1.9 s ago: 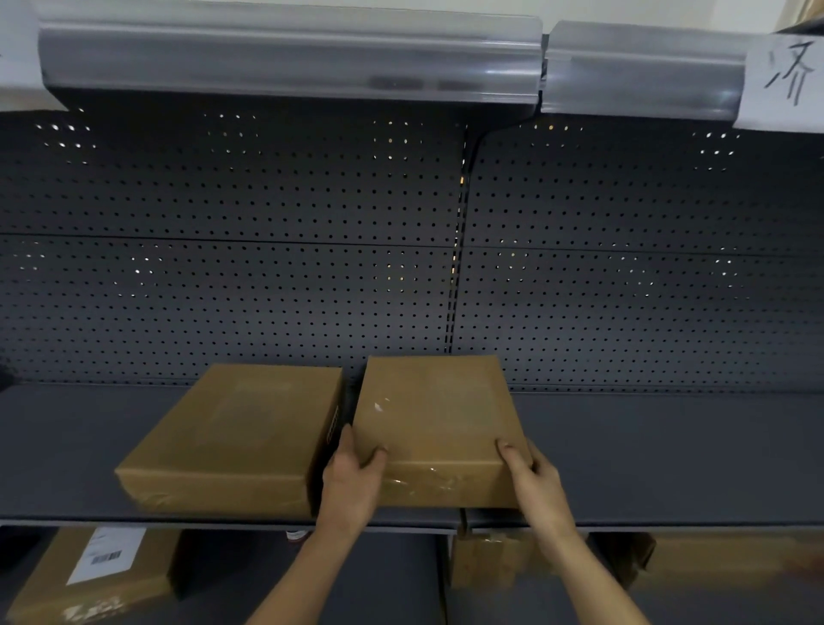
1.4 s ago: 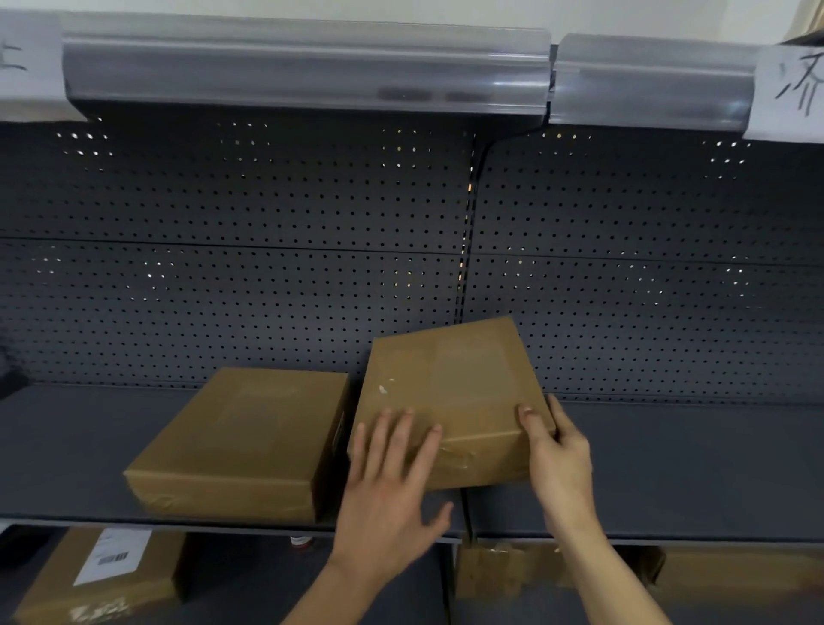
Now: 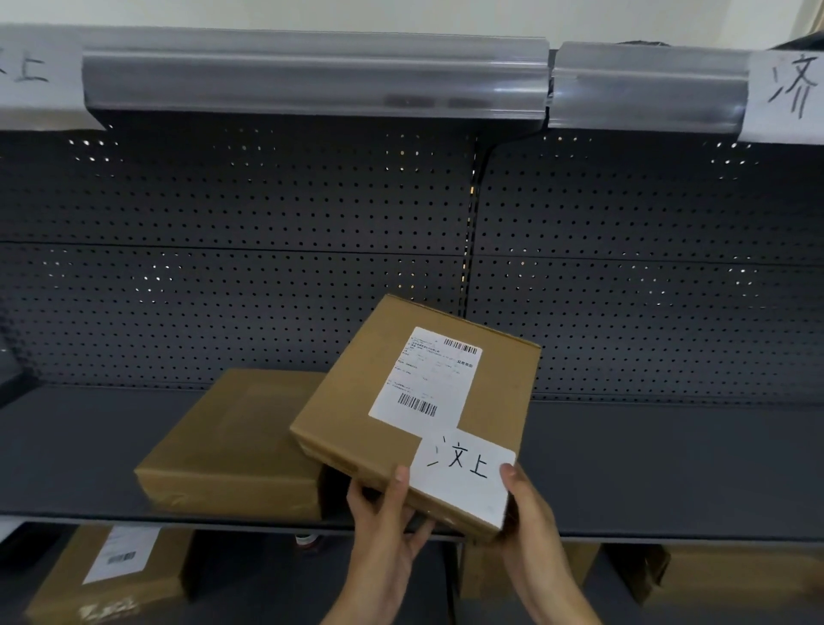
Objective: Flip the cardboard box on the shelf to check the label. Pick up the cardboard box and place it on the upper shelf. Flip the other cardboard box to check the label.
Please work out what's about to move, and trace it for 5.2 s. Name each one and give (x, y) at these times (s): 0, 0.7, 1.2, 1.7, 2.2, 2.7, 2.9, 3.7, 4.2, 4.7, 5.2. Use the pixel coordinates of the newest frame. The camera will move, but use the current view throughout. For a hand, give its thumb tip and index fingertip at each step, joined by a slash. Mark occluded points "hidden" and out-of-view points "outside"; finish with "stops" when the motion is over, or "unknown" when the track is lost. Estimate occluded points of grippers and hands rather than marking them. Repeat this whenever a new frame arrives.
cardboard box labeled 汶上: (418, 412) hidden hidden hidden outside outside outside (95, 7) hidden hidden hidden
cardboard box labeled 济宁: (236, 442) (236, 442) (236, 442) (236, 442) (236, 442) (236, 442) (236, 442) (236, 442) (236, 442) (228, 449) (263, 406)

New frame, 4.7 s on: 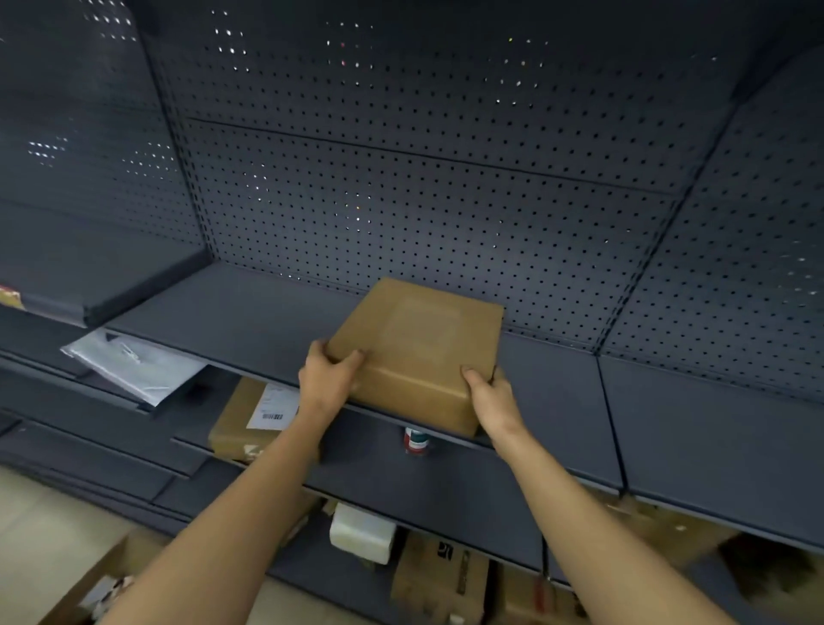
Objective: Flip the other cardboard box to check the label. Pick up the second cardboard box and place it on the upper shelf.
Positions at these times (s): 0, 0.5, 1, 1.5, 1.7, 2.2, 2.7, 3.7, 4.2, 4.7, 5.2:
cardboard box labeled 济宁: (417, 350) (495, 315) (610, 320) (681, 322) (637, 323) (751, 353) (817, 389) hidden hidden outside outside
left hand: (361, 349)/(336, 342) (404, 330)/(375, 313) (519, 402)/(520, 326) (550, 376)/(481, 328) (523, 375)/(488, 350) (506, 374)/(412, 333) (375, 367)/(356, 304) outside unknown
right hand: (464, 366)/(476, 366) (549, 345)/(569, 323) (618, 309)/(639, 280) (655, 346)/(673, 337) (655, 359)/(627, 369) (686, 348)/(668, 328) (628, 333)/(645, 283) unknown

